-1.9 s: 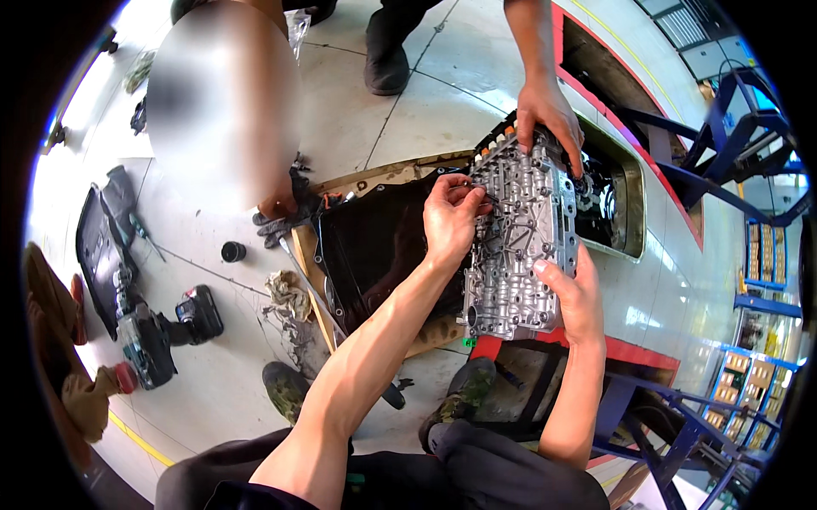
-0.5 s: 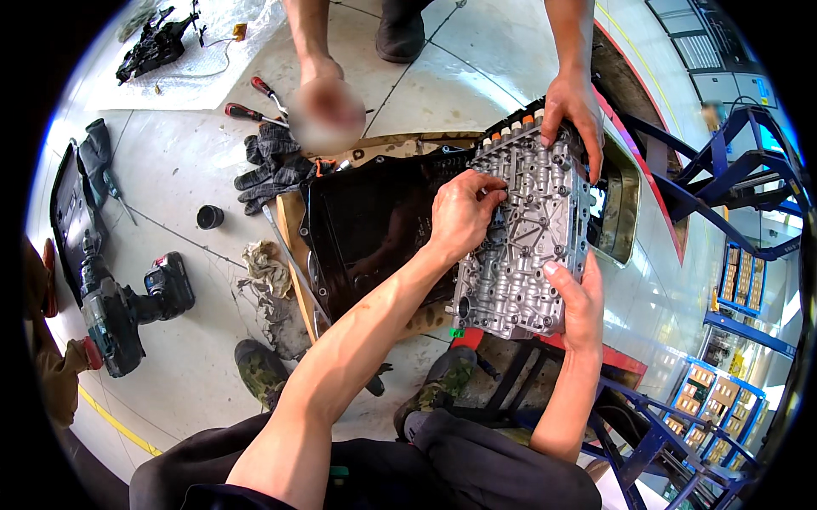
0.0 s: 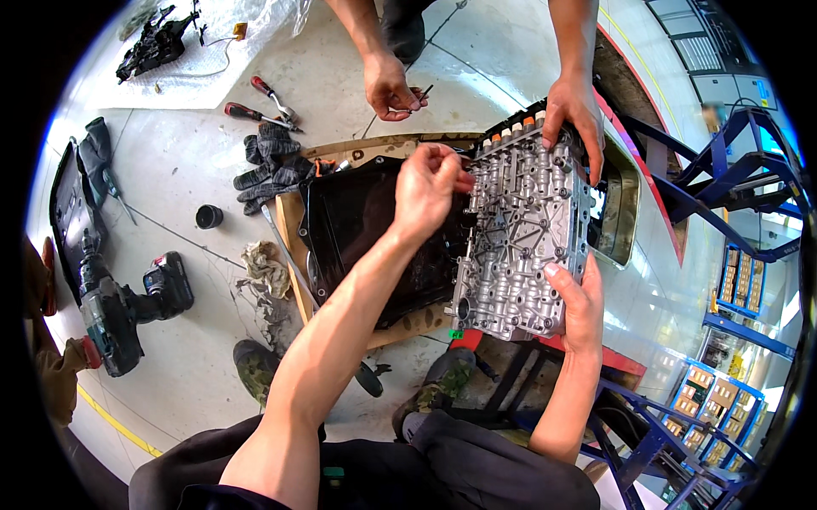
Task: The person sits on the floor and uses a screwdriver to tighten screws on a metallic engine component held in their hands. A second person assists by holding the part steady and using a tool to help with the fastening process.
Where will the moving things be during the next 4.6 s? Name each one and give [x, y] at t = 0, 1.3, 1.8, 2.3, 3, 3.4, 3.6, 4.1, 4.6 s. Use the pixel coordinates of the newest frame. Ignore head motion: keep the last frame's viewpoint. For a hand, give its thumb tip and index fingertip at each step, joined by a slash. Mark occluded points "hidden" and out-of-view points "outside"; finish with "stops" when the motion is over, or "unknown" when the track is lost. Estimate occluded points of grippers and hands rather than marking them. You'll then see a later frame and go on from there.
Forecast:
long dark bolt: [467, 163] [455, 205] [455, 199] [467, 176] [476, 163] [474, 168] [474, 170] [471, 177] hidden
left hand: [457, 154]/[457, 157] [442, 198]/[441, 199] [441, 192]/[441, 193] [456, 170]/[455, 171] [472, 163]/[472, 160] [473, 167]/[473, 155] [471, 164]/[472, 154] [458, 176]/[460, 170] [472, 185]/[472, 175]

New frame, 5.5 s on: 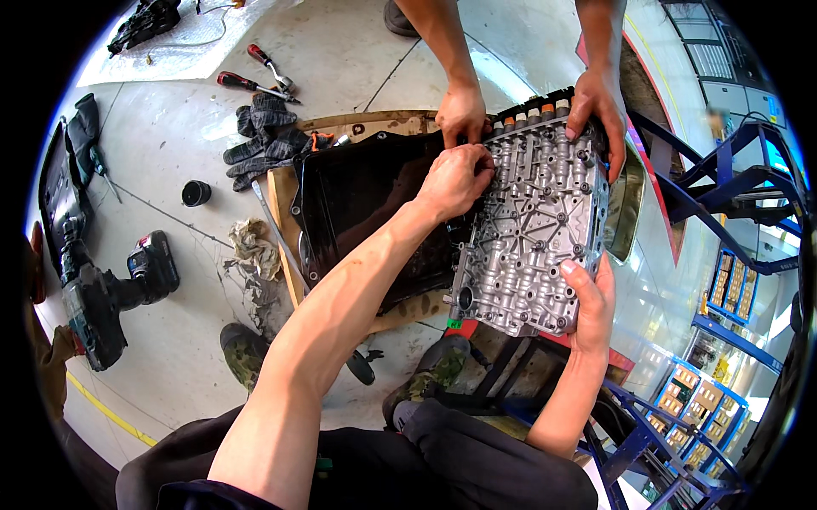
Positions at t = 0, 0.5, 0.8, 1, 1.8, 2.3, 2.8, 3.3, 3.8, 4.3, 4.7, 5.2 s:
long dark bolt: hidden hidden [484, 166] [476, 158] [535, 155] [550, 162] [549, 162] hidden hidden hidden hidden hidden
left hand: [490, 175]/[489, 162] [491, 174]/[486, 161] [477, 174]/[474, 158] [466, 159]/[464, 151] [522, 152]/[518, 144] [541, 170]/[543, 152] [541, 173]/[541, 158] [466, 119]/[456, 110] [310, 134]/[303, 126] [326, 131]/[319, 120] [446, 162]/[446, 155] [486, 186]/[480, 181]

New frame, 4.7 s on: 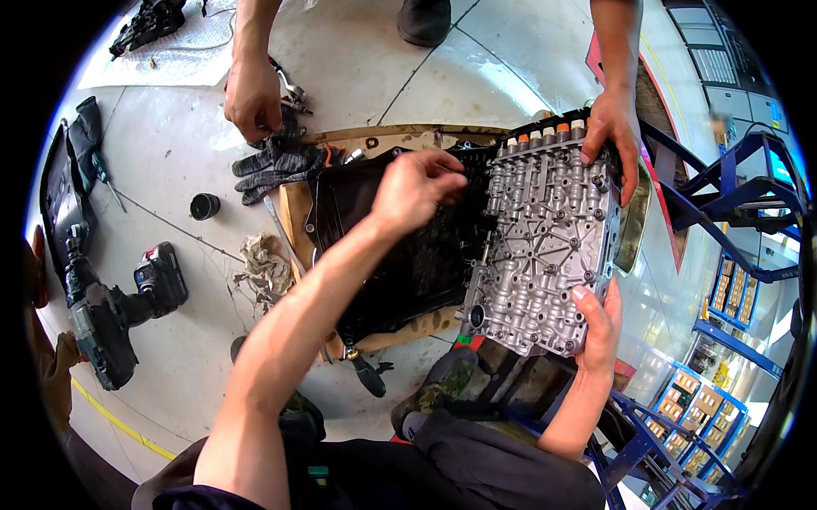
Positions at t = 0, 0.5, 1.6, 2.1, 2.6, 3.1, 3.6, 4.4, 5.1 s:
silver transmission valve body: [546, 240] [548, 241] [549, 247] [509, 235] [504, 234] [512, 238] [564, 230] [552, 221] [546, 239]
left hand: [459, 178]/[459, 171] [498, 202]/[492, 197] [494, 219]/[494, 208] [461, 207]/[461, 190] [431, 237]/[423, 211] [449, 249]/[439, 223] [495, 218]/[491, 201] [492, 221]/[485, 210] [488, 219]/[482, 209]
right hand: [579, 289]/[580, 253] [580, 288]/[583, 253] [574, 286]/[578, 250] [541, 254]/[530, 230] [511, 249]/[517, 225] [519, 252]/[513, 224] [585, 274]/[569, 229] [531, 288]/[583, 233] [575, 288]/[594, 244]

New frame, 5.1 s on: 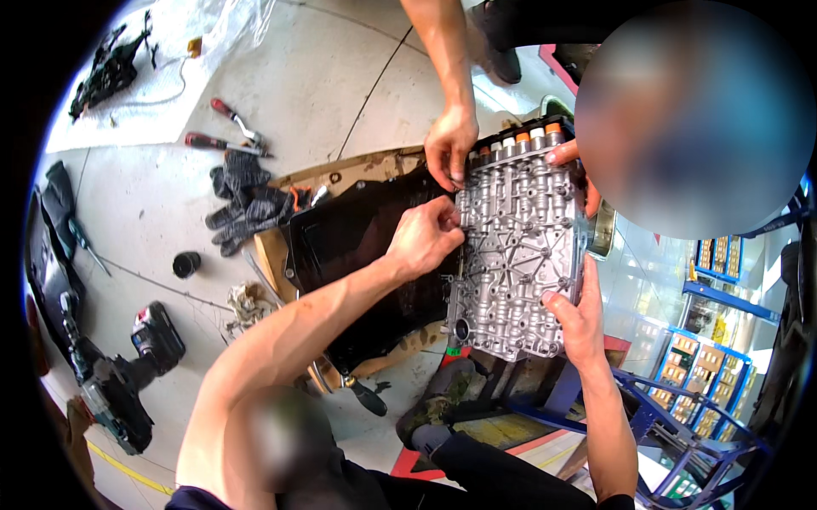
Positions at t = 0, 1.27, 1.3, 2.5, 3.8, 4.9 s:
left hand: [458, 235]/[452, 224] [441, 224]/[440, 214] [444, 224]/[442, 215] [478, 257]/[466, 247] stops

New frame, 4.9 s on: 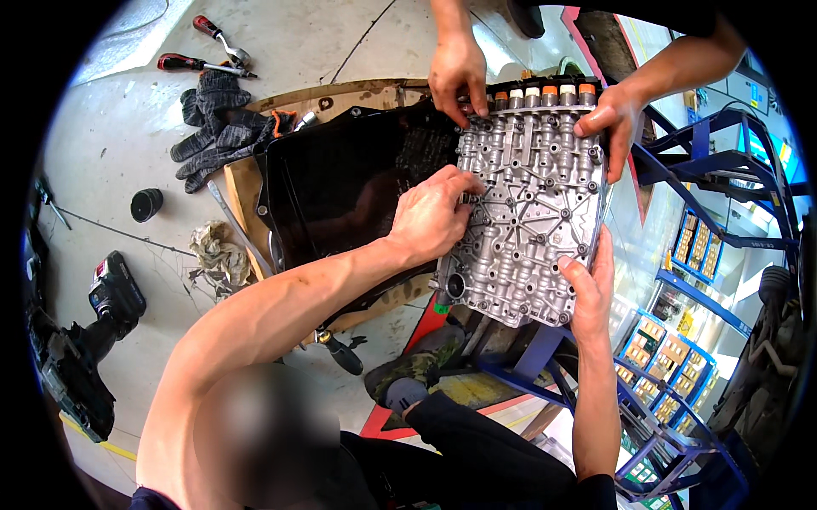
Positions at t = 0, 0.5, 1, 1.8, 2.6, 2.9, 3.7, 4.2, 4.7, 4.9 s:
left hand: [472, 209]/[469, 196] [477, 205]/[471, 193] [468, 210]/[471, 195] [448, 216]/[447, 205] [451, 211]/[452, 210] [451, 213]/[453, 210] [454, 206]/[457, 204] [448, 198]/[452, 203] [440, 201]/[447, 202] [442, 202]/[446, 203]

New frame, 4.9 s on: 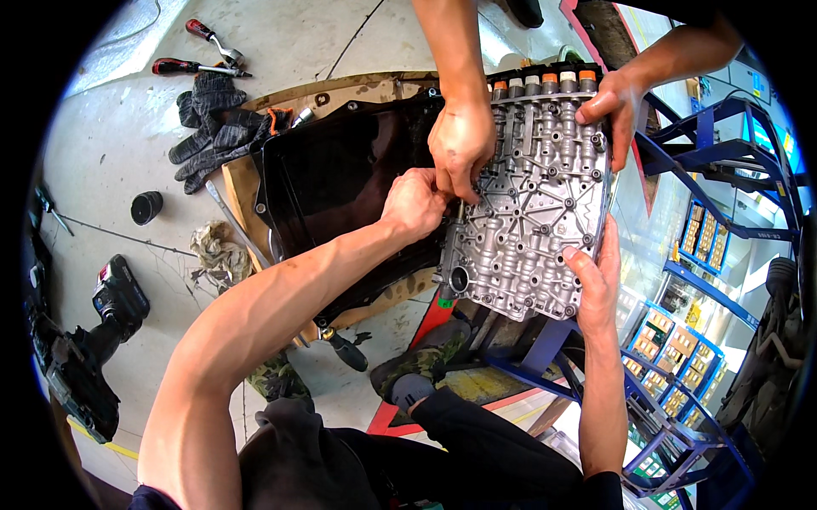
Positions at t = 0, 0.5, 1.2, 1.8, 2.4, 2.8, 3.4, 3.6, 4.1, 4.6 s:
silver transmission valve body: [529, 201] [529, 201] [528, 201] [530, 199] [520, 198] [637, 265] [520, 204] [466, 182] [498, 196] [499, 197]
left hand: [444, 195]/[449, 196] [457, 191]/[459, 187] [452, 191]/[456, 183] [466, 201]/[469, 190] [480, 189]/[463, 193] [574, 261]/[563, 266] [488, 214]/[478, 216] [426, 188]/[410, 190] [452, 192]/[431, 195] [454, 193]/[444, 191]
right hand: [571, 248]/[584, 202] [572, 248]/[584, 202] [573, 249]/[584, 203] [570, 250]/[589, 205] [571, 253]/[588, 210] [647, 317]/[674, 283] unknown

